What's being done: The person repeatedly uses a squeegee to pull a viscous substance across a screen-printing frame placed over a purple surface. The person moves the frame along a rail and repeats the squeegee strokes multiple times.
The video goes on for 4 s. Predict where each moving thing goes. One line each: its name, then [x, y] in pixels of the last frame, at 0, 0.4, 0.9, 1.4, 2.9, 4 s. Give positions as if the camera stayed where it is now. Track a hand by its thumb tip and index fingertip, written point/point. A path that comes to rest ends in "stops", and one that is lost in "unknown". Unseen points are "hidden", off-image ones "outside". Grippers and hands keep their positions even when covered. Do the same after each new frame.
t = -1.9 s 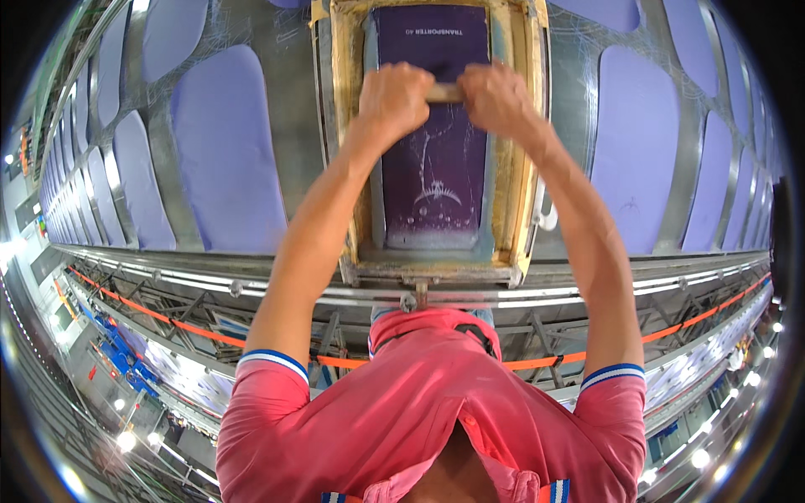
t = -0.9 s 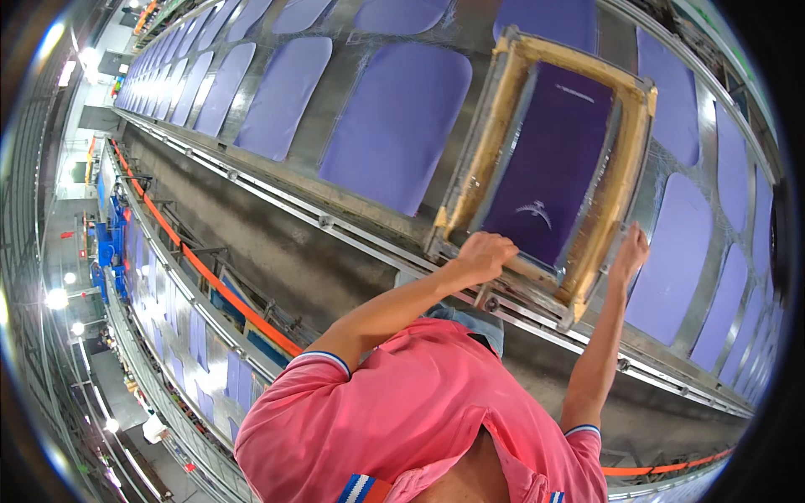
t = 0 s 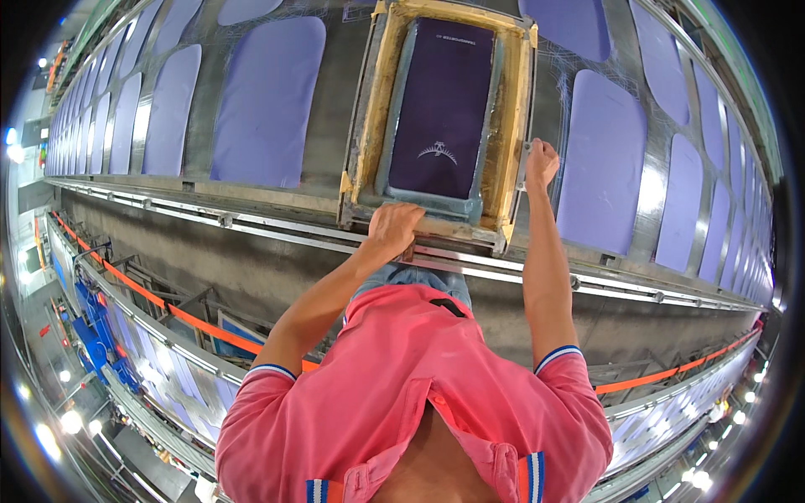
wooden-handled squeegee: [425, 220] [441, 119] [468, 13] [437, 149] [427, 191] [424, 200]
left hand: [408, 224]/[421, 209] [424, 122]/[437, 108] [448, 16]/[456, 13] [419, 146]/[428, 144] [406, 188]/[416, 185] [405, 195]/[418, 189]
right hand: [539, 140]/[536, 144] [538, 141]/[542, 141] [482, 27]/[485, 18] [459, 149]/[456, 149] [447, 191]/[445, 190] [439, 200]/[441, 193]

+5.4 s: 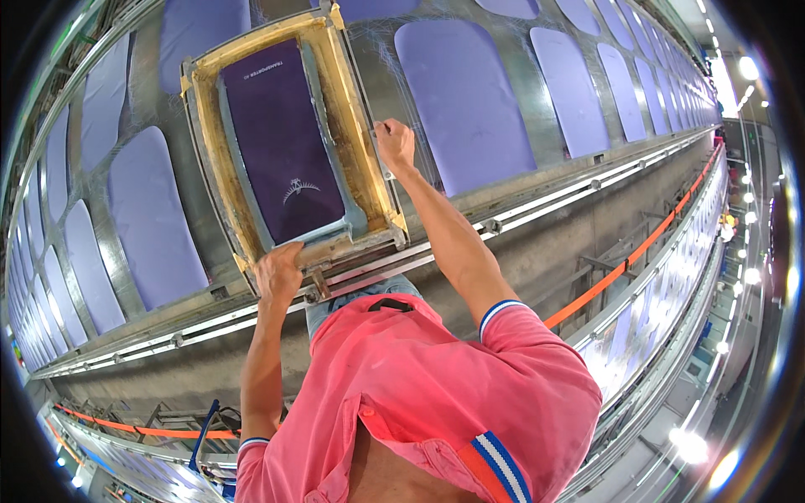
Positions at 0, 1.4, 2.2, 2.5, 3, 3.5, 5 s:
wooden screen-printing frame: [282, 141] [279, 140] [279, 140] [279, 140] [279, 140] [279, 140] [190, 175]
wooden-handled squeegee: [312, 249] [289, 157] [267, 47] [277, 101] [306, 212] [268, 46] [228, 271]
left hand: [289, 263]/[298, 244] [269, 166]/[278, 158] [247, 60]/[254, 53] [256, 113]/[267, 102] [287, 220]/[295, 209] [248, 58]/[257, 50] [213, 279]/[218, 262]
right hand: [377, 123]/[381, 131] [310, 147]/[310, 148] [290, 46]/[289, 45] [299, 95]/[295, 96] [328, 202]/[324, 200] [287, 41]/[286, 39] [275, 145]/[280, 148]

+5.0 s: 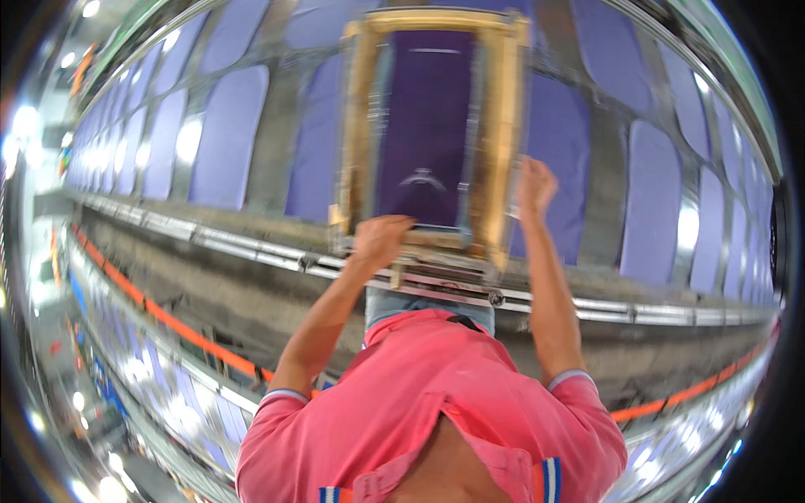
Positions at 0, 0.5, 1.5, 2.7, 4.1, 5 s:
wooden screen-printing frame: [428, 130] [366, 131] [370, 138] [370, 138] [370, 138] [386, 148]
wooden-handled squeegee: [418, 236] [343, 231] [390, 42] [389, 46] [390, 51] [387, 227]
left hand: [397, 235]/[411, 223] [323, 231]/[337, 221] [371, 42]/[380, 41] [367, 50]/[379, 47] [368, 56]/[377, 52] [377, 234]/[382, 230]
right hand: [524, 159]/[522, 163] [457, 155]/[459, 167] [405, 51]/[407, 42] [407, 51]/[408, 49] [408, 57]/[407, 56] [479, 156]/[488, 163]

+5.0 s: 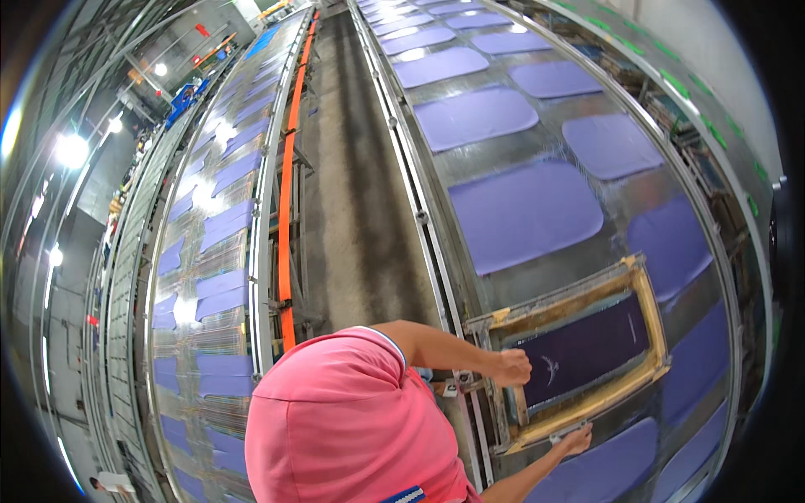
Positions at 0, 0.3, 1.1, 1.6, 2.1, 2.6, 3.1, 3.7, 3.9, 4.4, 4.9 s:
wooden screen-printing frame: [579, 353] [596, 320] [556, 216] stops
wooden-handled squeegee: [517, 387] [524, 364] [476, 245] [564, 211] [624, 198] [496, 233] [597, 204] [535, 224] [481, 239] [607, 202] [562, 217]
left hand: [508, 383]/[511, 383] [510, 356]/[513, 357] [469, 234]/[479, 238] [556, 202]/[567, 206] [614, 187]/[619, 193] [489, 221]/[498, 227] [589, 191]/[594, 197] [526, 209]/[535, 217] [480, 227]/[485, 233] [601, 189]/[604, 196] [552, 203]/[559, 210]
right hand: [593, 424]/[586, 429] [620, 408]/[613, 414] [579, 305]/[571, 311] [579, 296]/[584, 312] [629, 210]/[630, 210] [502, 245]/[503, 247] [603, 217]/[603, 218] [540, 237]/[541, 237] [487, 251]/[488, 252] [614, 216]/[613, 216] [571, 227]/[569, 228]

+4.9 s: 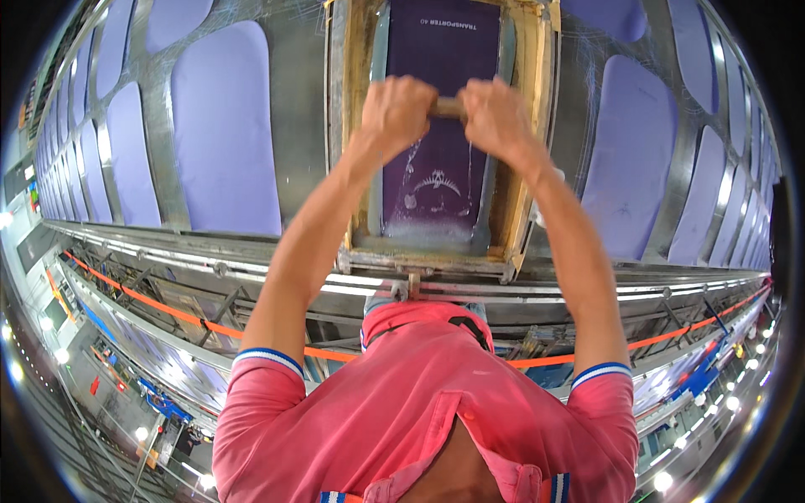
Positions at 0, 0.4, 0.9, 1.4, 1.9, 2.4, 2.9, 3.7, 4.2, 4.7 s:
wooden screen-printing frame: [439, 116] [439, 116] [429, 111] [246, 120] [248, 124] [240, 121] stops
wooden-handled squeegee: [447, 107] [430, 244] [420, 248] [260, 237] [257, 227] [264, 20] [255, 52] [254, 55] [256, 57] [261, 212]
left hand: [415, 110]/[429, 102] [413, 246]/[420, 237] [399, 244]/[413, 229] [242, 239]/[250, 228] [239, 228]/[249, 214] [243, 32]/[252, 26] [238, 59]/[244, 56] [235, 63]/[241, 59] [237, 67]/[246, 59] [244, 214]/[253, 209]
right hand: [473, 107]/[469, 107] [457, 241]/[466, 202] [568, 148]/[567, 152] [361, 128]/[368, 133] [357, 121]/[366, 123] [287, 33]/[319, 11] [269, 43]/[274, 46] [272, 52]/[275, 50] [275, 52]/[275, 53] [274, 216]/[275, 213]

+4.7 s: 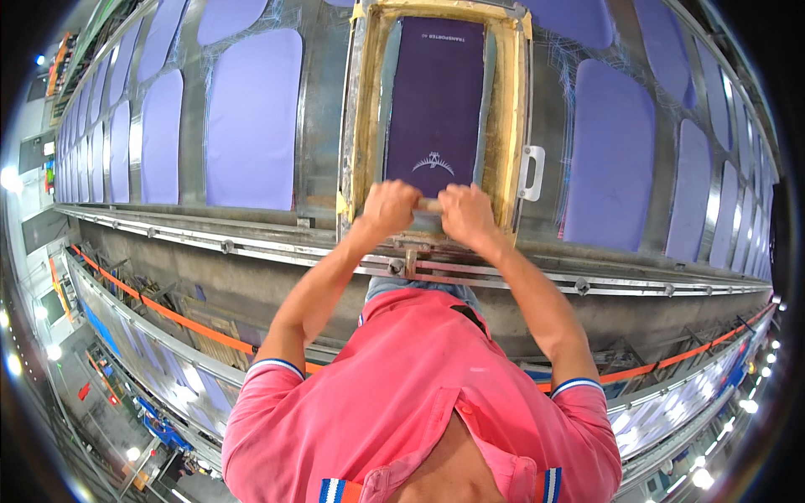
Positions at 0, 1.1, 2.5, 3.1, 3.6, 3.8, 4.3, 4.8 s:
wooden screen-printing frame: [435, 111] [435, 111] [292, 106] [286, 114] [283, 117] [274, 115] stops
wooden-handled squeegee: [429, 205] [429, 216] [238, 119] [271, 180] [275, 146] [285, 59] [297, 23] [270, 211]
left hand: [405, 206]/[414, 202] [408, 219]/[420, 209] [238, 138]/[236, 137] [256, 183]/[264, 177] [262, 151]/[269, 136] [270, 64]/[280, 59] [279, 28]/[289, 25] [259, 209]/[263, 206]
right hand: [448, 209]/[446, 207] [446, 218]/[446, 211] [386, 122]/[387, 135] [381, 118]/[388, 127] [378, 121]/[384, 132] [373, 113]/[390, 110] [311, 24]/[312, 20] [281, 201]/[283, 201]

